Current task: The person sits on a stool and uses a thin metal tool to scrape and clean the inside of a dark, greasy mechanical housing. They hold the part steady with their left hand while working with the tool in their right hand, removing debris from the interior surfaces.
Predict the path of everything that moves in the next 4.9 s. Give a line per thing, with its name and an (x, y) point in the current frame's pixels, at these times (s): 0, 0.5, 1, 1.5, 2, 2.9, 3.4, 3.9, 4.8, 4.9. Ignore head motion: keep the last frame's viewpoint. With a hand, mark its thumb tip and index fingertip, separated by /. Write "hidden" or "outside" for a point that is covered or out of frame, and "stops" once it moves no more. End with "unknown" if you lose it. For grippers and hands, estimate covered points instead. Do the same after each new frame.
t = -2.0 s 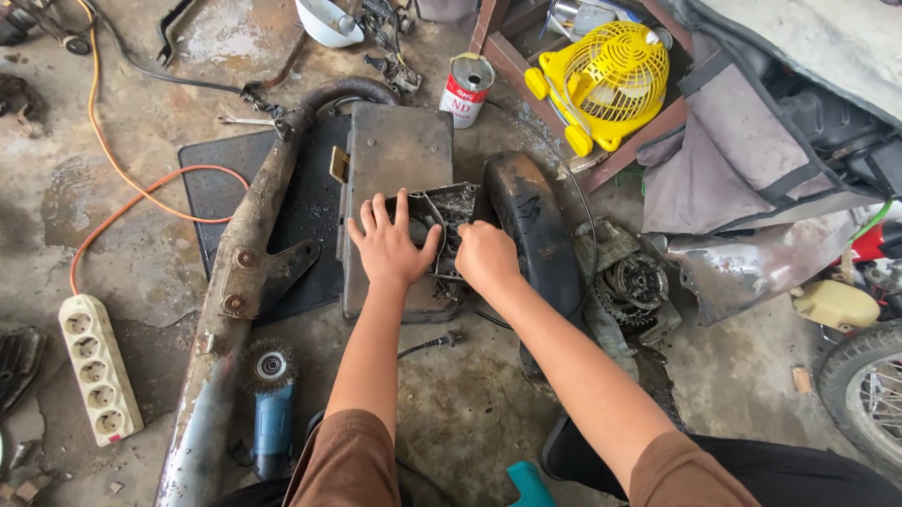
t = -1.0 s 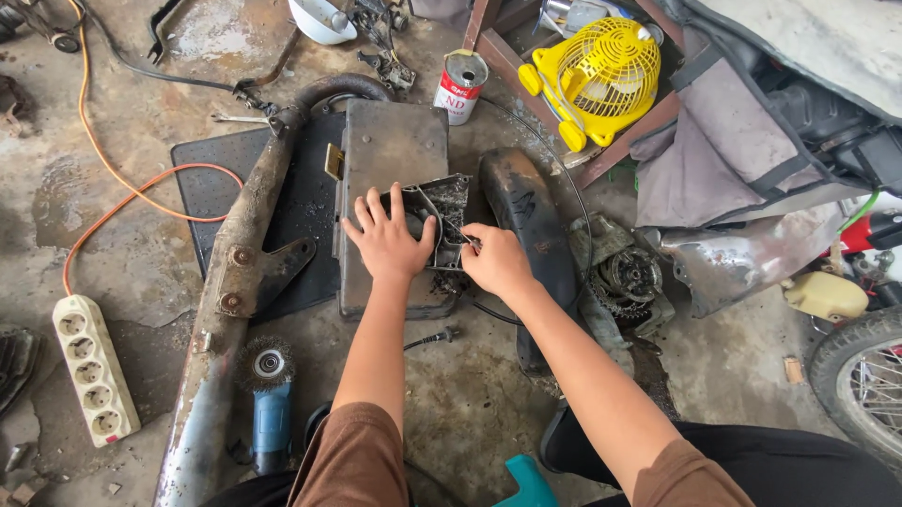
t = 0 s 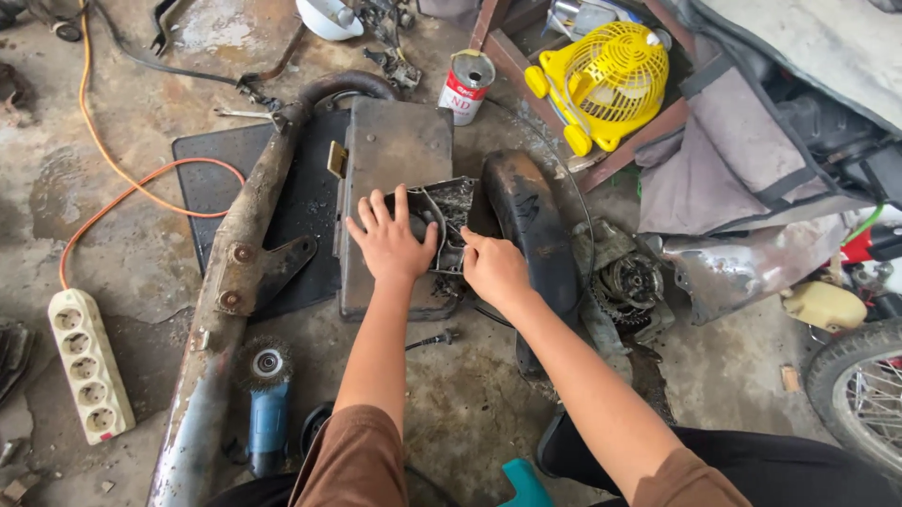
left hand: (433, 229)/(399, 189) (431, 229)/(401, 186) (432, 232)/(398, 189) (428, 235)/(394, 189) (422, 234)/(389, 187) (418, 232)/(382, 186) (419, 231)/(384, 186) (416, 230)/(382, 185) stops
right hand: (472, 251)/(464, 233) (469, 242)/(460, 232) (470, 249)/(459, 239) (469, 243)/(459, 238) (468, 247)/(457, 237) (457, 232)/(446, 233) (462, 231)/(446, 232) (464, 230)/(450, 229) (454, 234)/(445, 233) (459, 239)/(444, 240)

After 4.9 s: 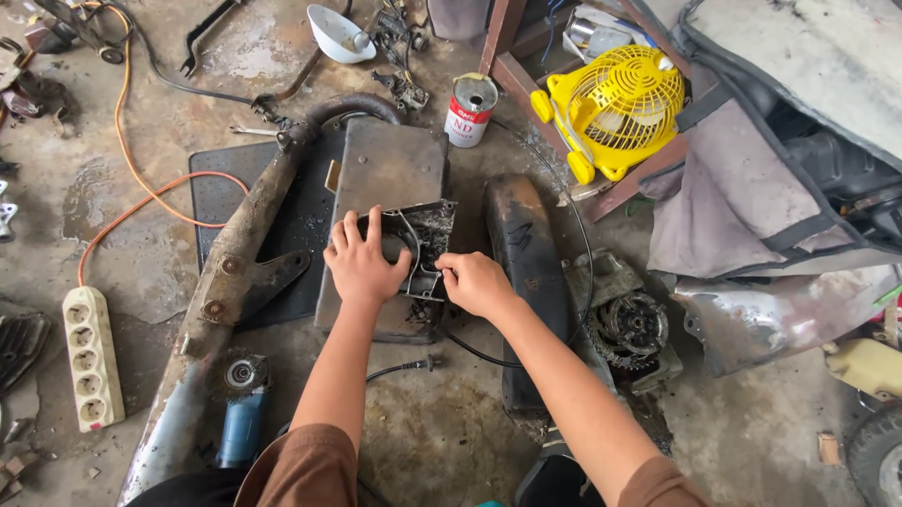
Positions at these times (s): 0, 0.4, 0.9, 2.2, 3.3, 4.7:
dark greasy metal engine housing: (413, 244) (415, 246) (418, 254) (385, 264) (392, 261) (391, 259)
thin metal scraping tool: (431, 270) (436, 256) (445, 285) (407, 299) (401, 298) (400, 310)
left hand: (405, 254)/(374, 208) (405, 255)/(375, 210) (406, 262)/(386, 211) (351, 267)/(317, 246) (374, 261)/(326, 243) (380, 264)/(324, 244)
right hand: (450, 270)/(436, 269) (453, 265)/(444, 262) (461, 296)/(452, 291) (422, 315)/(412, 306) (409, 316)/(402, 312) (410, 331)/(402, 312)

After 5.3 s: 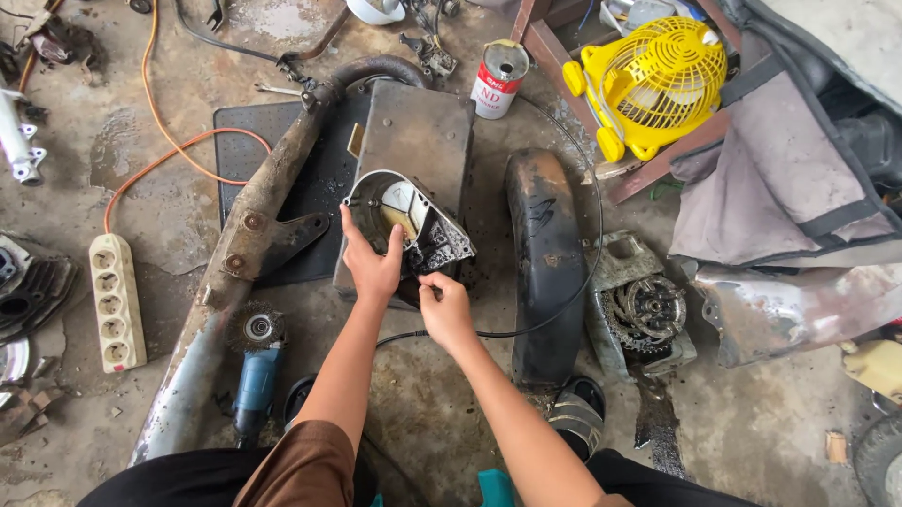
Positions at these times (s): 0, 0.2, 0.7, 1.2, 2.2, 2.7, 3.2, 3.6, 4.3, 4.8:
thin metal scraping tool: (416, 279) (418, 281) (422, 276) (420, 272) (431, 276) (432, 278) (418, 298) (442, 299) (439, 286) (430, 271)
left hand: (401, 230)/(340, 204) (399, 233)/(339, 204) (397, 232)/(340, 201) (396, 233)/(342, 200) (396, 223)/(342, 199) (396, 220)/(342, 198) (385, 219)/(343, 200) (371, 223)/(358, 204) (428, 254)/(366, 194) (422, 259)/(376, 188)
right hand: (423, 287)/(417, 279) (421, 286)/(414, 281) (432, 293)/(425, 284) (439, 291)/(425, 275) (441, 289)/(431, 284) (433, 291)/(427, 282) (427, 312)/(421, 303) (445, 312)/(442, 300) (447, 302)/(443, 286) (435, 285)/(435, 267)

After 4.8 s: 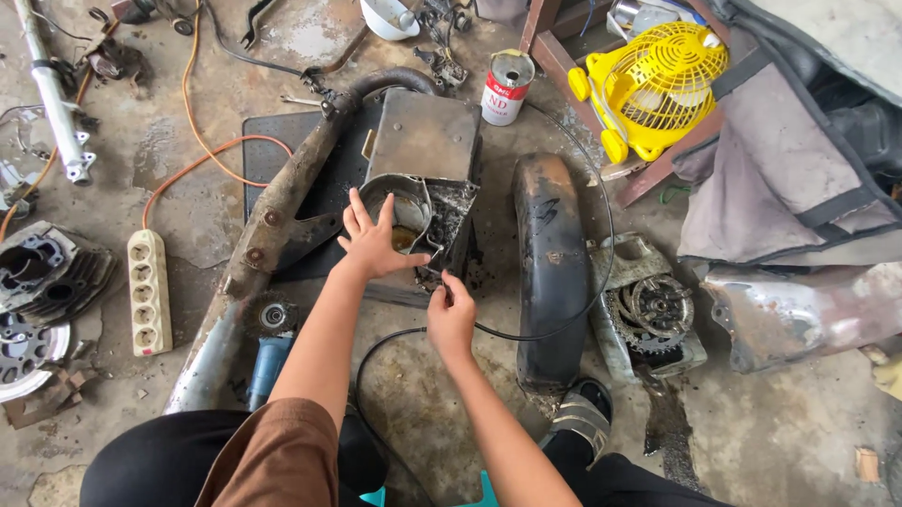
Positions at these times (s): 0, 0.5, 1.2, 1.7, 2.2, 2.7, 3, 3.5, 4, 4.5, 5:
left hand: (429, 262)/(387, 196) (428, 263)/(387, 194) (428, 262)/(383, 191) (427, 261)/(383, 191) (426, 261)/(380, 190) (425, 263)/(382, 191) (432, 248)/(387, 176) (432, 229)/(390, 179) stops

